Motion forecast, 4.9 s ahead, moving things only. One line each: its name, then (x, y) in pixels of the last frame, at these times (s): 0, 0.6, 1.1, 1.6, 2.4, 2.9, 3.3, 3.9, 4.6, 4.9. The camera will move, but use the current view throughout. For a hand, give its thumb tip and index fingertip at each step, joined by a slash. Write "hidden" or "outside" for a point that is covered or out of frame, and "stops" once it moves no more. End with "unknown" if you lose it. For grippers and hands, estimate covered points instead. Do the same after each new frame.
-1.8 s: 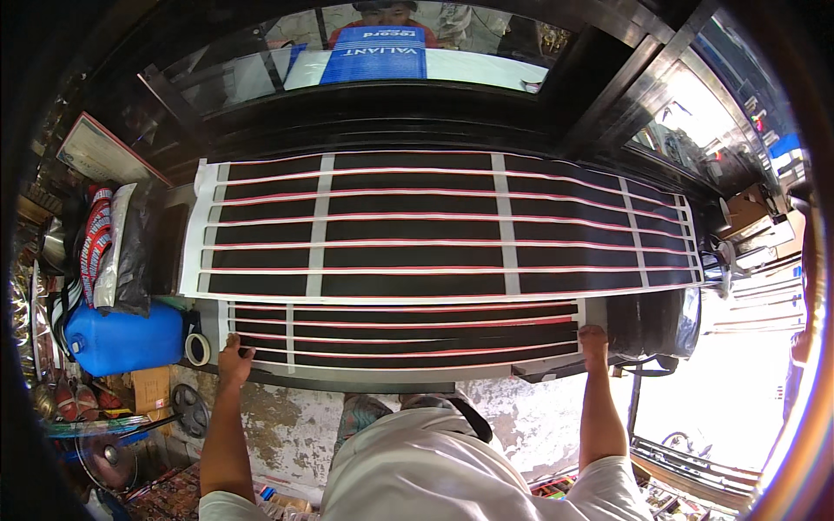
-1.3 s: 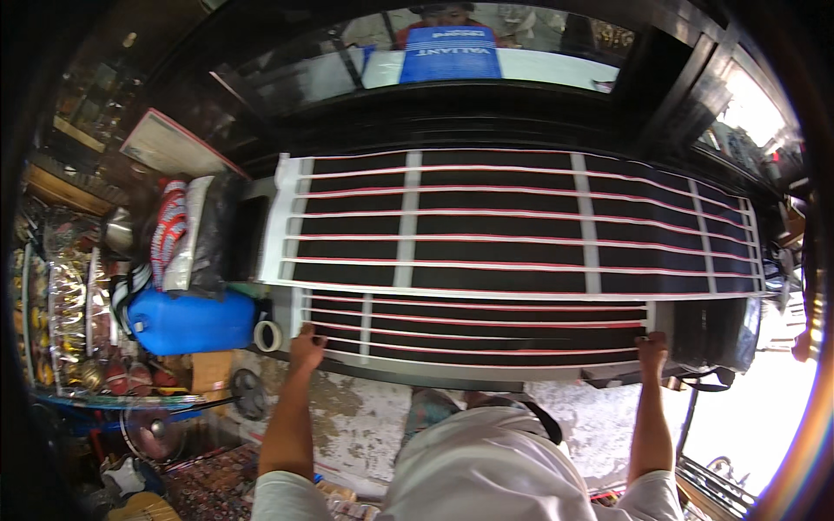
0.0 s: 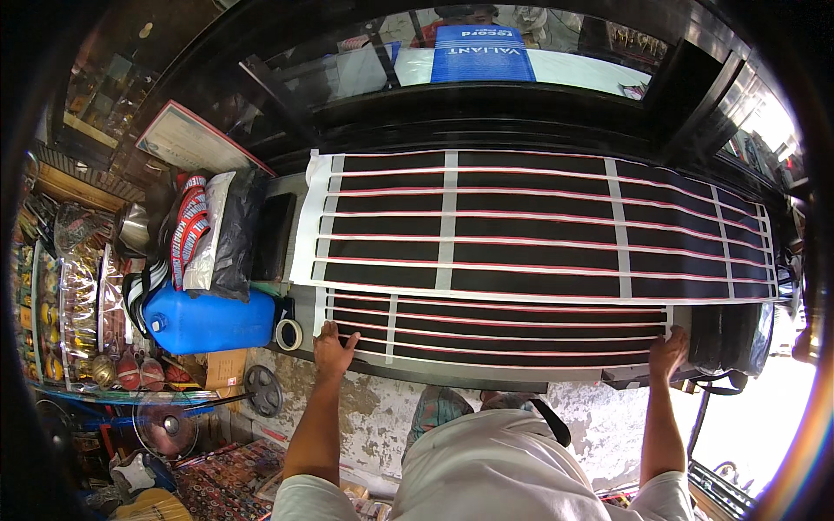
left hand: (358, 335)/(332, 322) (372, 336)/(366, 328) (396, 341)/(392, 330) (397, 340)/(391, 327) (396, 343)/(389, 331) (395, 339)/(390, 328) (395, 338)/(390, 327) (393, 337)/(390, 328) (363, 328)/(365, 321) (341, 332)/(341, 324)
right hand: (663, 336)/(671, 328) (422, 373)/(414, 350) (415, 361)/(409, 343) (415, 365)/(409, 343) (414, 371)/(409, 346) (417, 364)/(419, 338) (415, 352)/(412, 332) (416, 356)/(413, 330) (410, 341)/(407, 332) (406, 342)/(404, 331)

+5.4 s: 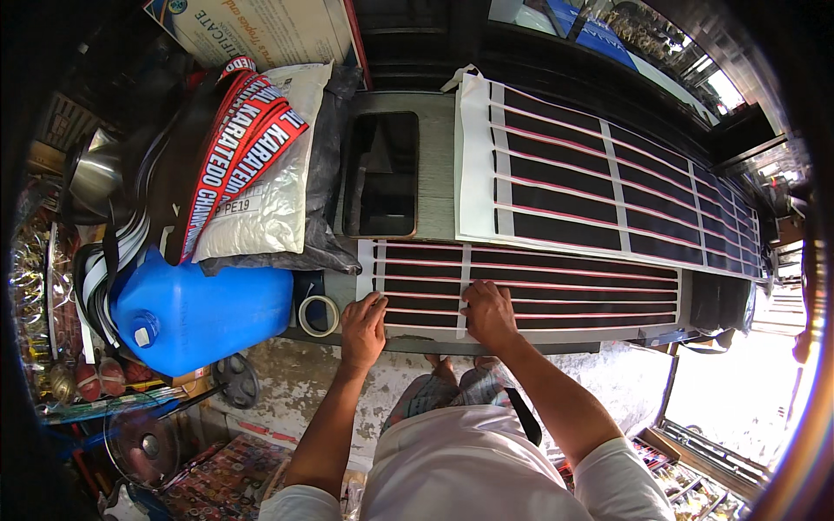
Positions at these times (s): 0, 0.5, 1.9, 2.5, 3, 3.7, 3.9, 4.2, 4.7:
left hand: (383, 312)/(384, 298) (383, 311)/(383, 298) (398, 309)/(387, 287) (395, 321)/(372, 301) (400, 304)/(382, 282) (373, 293)/(353, 272) (380, 289)/(356, 270) (389, 285)/(355, 273) (390, 288)/(356, 273)
right hand: (466, 314)/(465, 300) (464, 312)/(465, 300) (560, 369)/(564, 360) (612, 357)/(616, 352) (660, 304)/(670, 298) (664, 295)/(665, 295) (666, 299)/(667, 299) (665, 302)/(666, 303) (668, 299)/(669, 295)

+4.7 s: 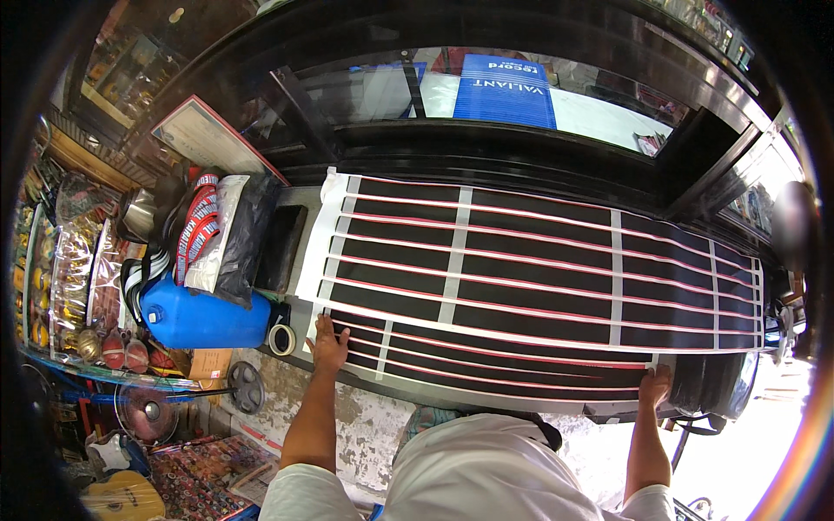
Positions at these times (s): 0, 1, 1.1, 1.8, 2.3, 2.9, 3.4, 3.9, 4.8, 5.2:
left hand: (347, 330)/(325, 314) (379, 348)/(380, 336) (378, 347)/(379, 335) (382, 345)/(384, 333) (386, 345)/(389, 334) (386, 344)/(390, 335) (382, 343)/(386, 330) (367, 338)/(369, 325) (383, 341)/(371, 319) (374, 335)/(365, 317)
right hand: (653, 371)/(656, 366) (411, 358)/(405, 346) (410, 355)/(404, 343) (413, 352)/(408, 337) (411, 350)/(405, 337) (408, 349)/(403, 337) (400, 349)/(401, 335) (412, 353)/(412, 343) (545, 413)/(547, 408) (622, 374)/(632, 370)

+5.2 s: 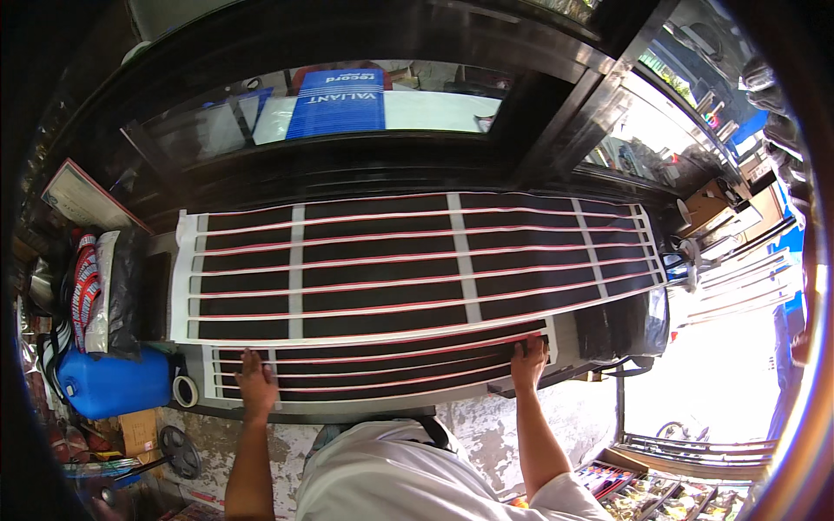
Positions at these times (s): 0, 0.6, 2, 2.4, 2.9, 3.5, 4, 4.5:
black lanyard strip with red edge: (379, 353) (389, 351) (359, 352) (354, 352) (358, 352) (364, 352) (368, 351) (372, 352)
left hand: (266, 368)/(253, 352) (262, 373)/(251, 355) (256, 380)/(250, 360) (268, 363)/(264, 350) (271, 361)/(273, 349) (272, 363)/(274, 350) (275, 361)/(275, 349) (253, 371)/(248, 359)
right hand: (520, 345)/(529, 338) (542, 322)/(547, 317) (296, 362)/(288, 348) (297, 361)/(290, 348) (297, 358)/(293, 350) (299, 359)/(293, 350) (295, 353)/(292, 346) (299, 365)/(293, 355)

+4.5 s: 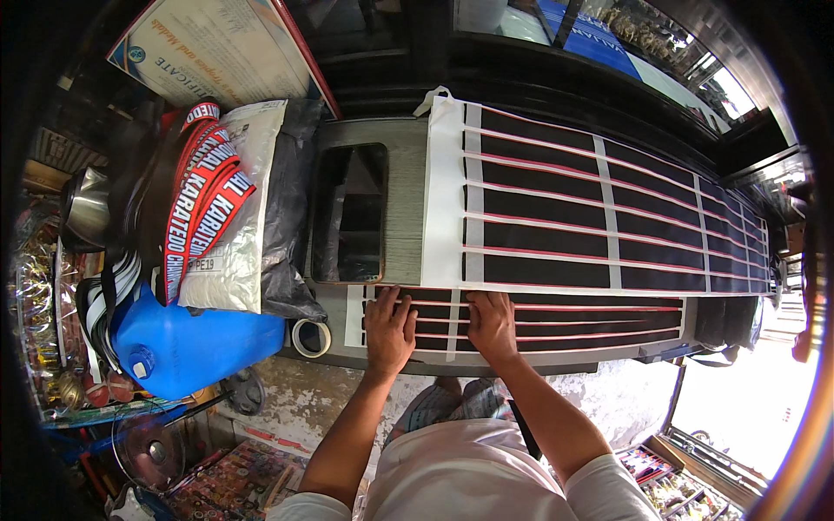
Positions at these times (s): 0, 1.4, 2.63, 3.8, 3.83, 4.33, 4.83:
left hand: (414, 314)/(408, 298) (457, 329)/(445, 300) (443, 321)/(444, 298) stops
right hand: (476, 309)/(472, 297) (471, 324)/(466, 306) (465, 306)/(459, 287) (464, 316)/(456, 307) (464, 316)/(456, 308) (459, 304)/(460, 291) (458, 302)/(457, 290)

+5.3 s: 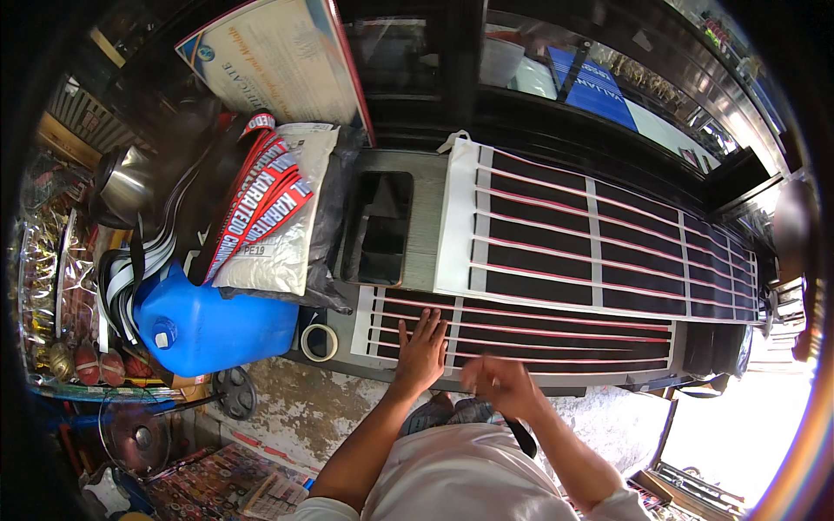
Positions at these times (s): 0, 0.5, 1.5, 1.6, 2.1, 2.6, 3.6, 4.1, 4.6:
left hand: (445, 345)/(444, 321) (447, 363)/(443, 338) (438, 344)/(429, 331) (422, 342)/(410, 328) (408, 331)/(394, 313) (413, 335)/(402, 315) (438, 338)/(429, 315) (450, 332)/(449, 314) (443, 315)/(441, 307)
right hand: (477, 381)/(463, 376) outside outside (610, 464)/(592, 456) (576, 437)/(568, 443) (558, 428)/(552, 431) (535, 445)/(531, 448) (537, 435)/(534, 436) (481, 332)/(481, 320)

